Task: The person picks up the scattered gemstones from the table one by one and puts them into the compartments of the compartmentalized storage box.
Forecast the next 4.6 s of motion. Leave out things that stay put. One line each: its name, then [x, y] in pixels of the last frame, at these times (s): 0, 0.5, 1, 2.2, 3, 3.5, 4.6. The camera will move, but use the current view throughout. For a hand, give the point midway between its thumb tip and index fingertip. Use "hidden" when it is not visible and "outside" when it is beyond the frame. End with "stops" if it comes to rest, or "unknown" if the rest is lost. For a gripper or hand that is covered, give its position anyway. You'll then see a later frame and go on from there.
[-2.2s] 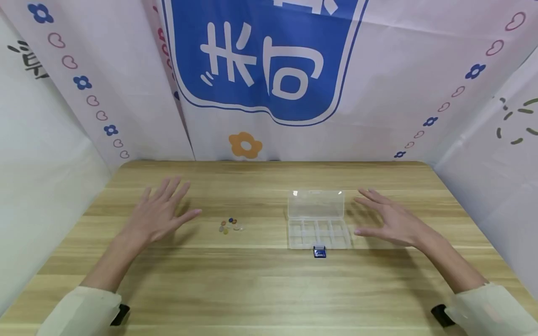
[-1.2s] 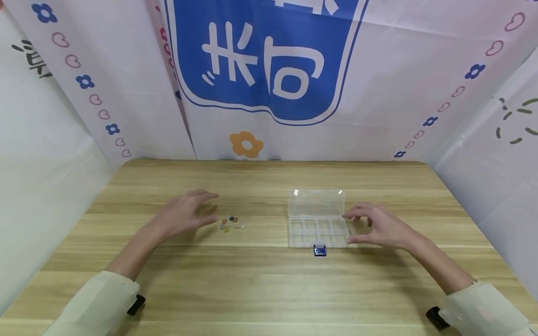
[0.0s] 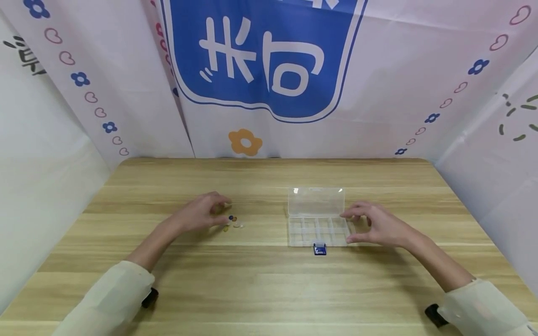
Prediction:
blue gemstone: [231, 217] [231, 217] [231, 217] [231, 216] hidden hidden [255, 208]
left hand: [223, 211] [224, 212] [227, 211] [225, 219] [227, 214] [230, 211] [247, 209]

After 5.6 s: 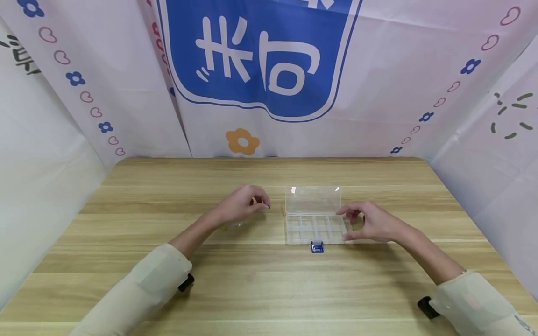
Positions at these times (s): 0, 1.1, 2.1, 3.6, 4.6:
blue gemstone: [269, 207] [293, 209] [328, 217] [334, 224] [334, 224]
left hand: [261, 208] [284, 209] [319, 217] [327, 219] [295, 213]

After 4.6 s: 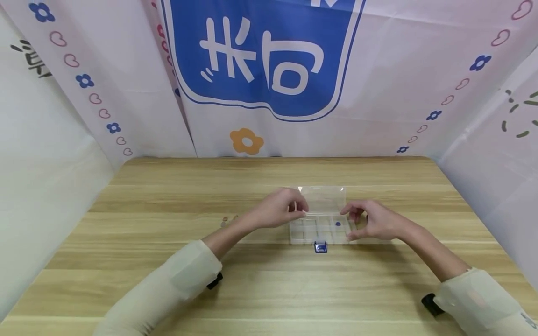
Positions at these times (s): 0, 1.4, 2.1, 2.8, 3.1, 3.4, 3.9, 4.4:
left hand: [298, 213] [224, 213] [214, 214] [219, 220] [218, 220] [218, 218] [218, 216] [224, 212]

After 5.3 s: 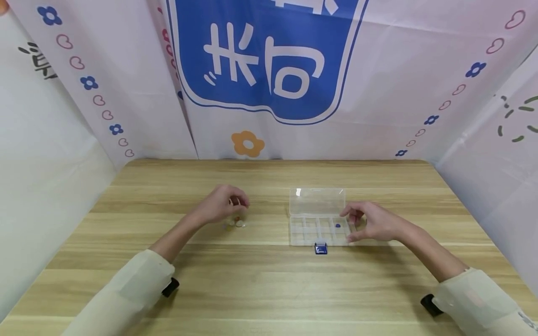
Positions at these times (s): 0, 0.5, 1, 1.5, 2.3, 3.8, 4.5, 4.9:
orange gemstone: [247, 209] [253, 211] [264, 210] [272, 210] [289, 215] [332, 227] hidden hidden
left hand: [240, 208] [246, 209] [256, 209] [264, 209] [282, 215] [324, 227] [331, 230] [335, 232]

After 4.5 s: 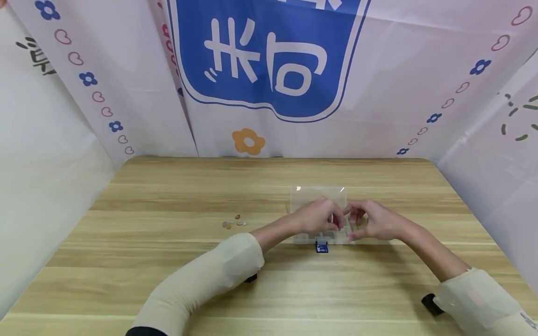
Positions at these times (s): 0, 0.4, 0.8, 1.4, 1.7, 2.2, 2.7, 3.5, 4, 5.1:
pale white gemstone: [240, 223] [240, 223] [240, 223] hidden hidden hidden hidden [240, 221] [240, 221] [245, 211]
left hand: [332, 229] [336, 231] [336, 232] [301, 224] [275, 221] [249, 212] [240, 209] [234, 222] [235, 223] [240, 212]

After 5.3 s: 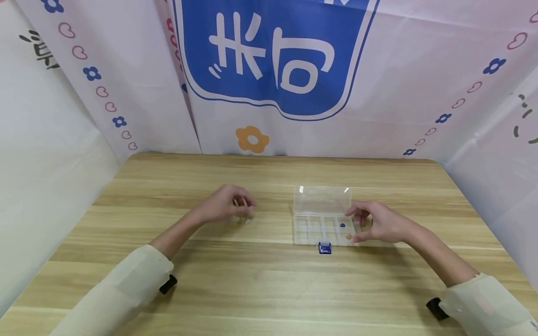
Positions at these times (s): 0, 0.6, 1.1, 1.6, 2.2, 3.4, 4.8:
pale white gemstone: [251, 208] [265, 209] [277, 211] [287, 211] [308, 213] [326, 214] [330, 220]
left hand: [246, 209] [259, 209] [270, 211] [281, 211] [301, 215] [319, 215] [323, 220]

